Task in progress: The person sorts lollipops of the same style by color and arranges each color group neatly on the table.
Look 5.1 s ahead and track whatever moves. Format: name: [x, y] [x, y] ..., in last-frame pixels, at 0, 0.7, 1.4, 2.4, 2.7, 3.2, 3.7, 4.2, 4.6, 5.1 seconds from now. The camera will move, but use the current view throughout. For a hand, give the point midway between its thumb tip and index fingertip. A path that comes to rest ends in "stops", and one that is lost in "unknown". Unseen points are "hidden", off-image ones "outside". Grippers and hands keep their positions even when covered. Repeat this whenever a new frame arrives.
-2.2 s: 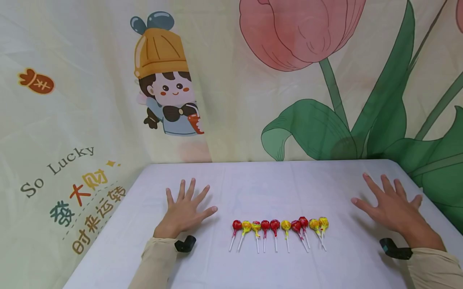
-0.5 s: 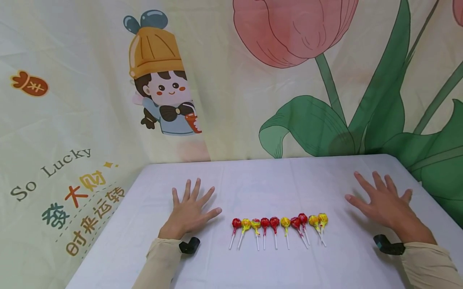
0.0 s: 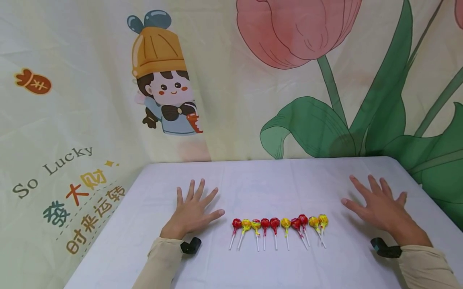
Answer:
right hand: [333, 188] [324, 191] [317, 196] [308, 211] [307, 214] [306, 216] [308, 218] [308, 218] [310, 216] [311, 212]

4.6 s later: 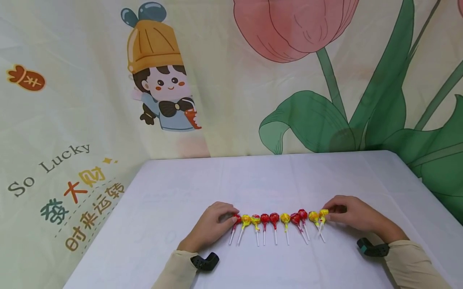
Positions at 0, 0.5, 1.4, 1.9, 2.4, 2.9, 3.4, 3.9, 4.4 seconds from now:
yellow lollipop: [323, 215] [326, 209] [325, 205] [323, 195] [322, 192] [319, 193] [317, 193] [316, 194] [314, 184]
right hand: [309, 212] [311, 207] [309, 200] [308, 190] [308, 187] [305, 187] [304, 187] [302, 187] [301, 179]

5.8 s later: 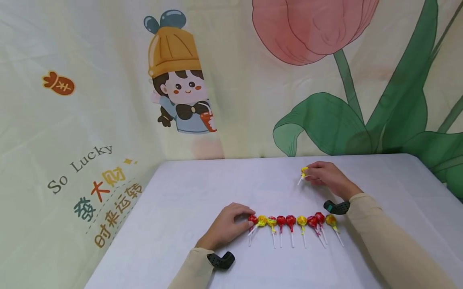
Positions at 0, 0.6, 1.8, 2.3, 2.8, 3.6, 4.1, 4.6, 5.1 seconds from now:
yellow lollipop: [304, 172] [295, 172] [283, 174] stops
right hand: [292, 170] [282, 170] [272, 171] [270, 171] [269, 171] [271, 171] [271, 171] [273, 170] [277, 170]

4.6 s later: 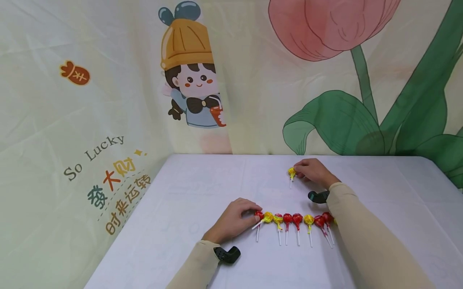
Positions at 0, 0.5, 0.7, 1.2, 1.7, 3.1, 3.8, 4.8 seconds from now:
red lollipop: [259, 217] [259, 217] [259, 216] [259, 217] [259, 216] [259, 215] [255, 208] [252, 194]
left hand: [249, 211] [249, 211] [249, 211] [248, 212] [249, 211] [247, 209] [244, 204] [241, 189]
right hand: [281, 168] [286, 168] [288, 168] [303, 169] [311, 179] [321, 203] [320, 210] [322, 212]

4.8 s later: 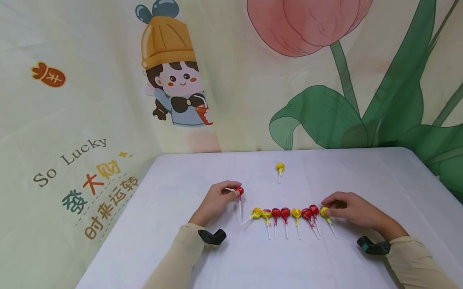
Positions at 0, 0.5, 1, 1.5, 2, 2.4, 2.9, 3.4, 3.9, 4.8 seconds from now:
red lollipop: [239, 193] [244, 186] [250, 183] [260, 179] [274, 175] [280, 178] [282, 182] [281, 186] stops
left hand: [229, 188] [232, 181] [238, 178] [247, 174] [261, 170] [268, 174] [270, 178] [269, 182] stops

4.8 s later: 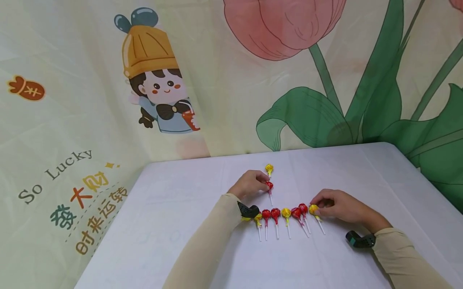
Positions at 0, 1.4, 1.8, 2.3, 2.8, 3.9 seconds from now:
yellow lollipop: [315, 211] [315, 209] [315, 207] [315, 205] [316, 204] [317, 196]
left hand: [257, 184] [241, 193] [238, 203] [237, 210] [236, 212] [235, 214]
right hand: [299, 207] [299, 205] [299, 203] [300, 201] [299, 199] [300, 192]

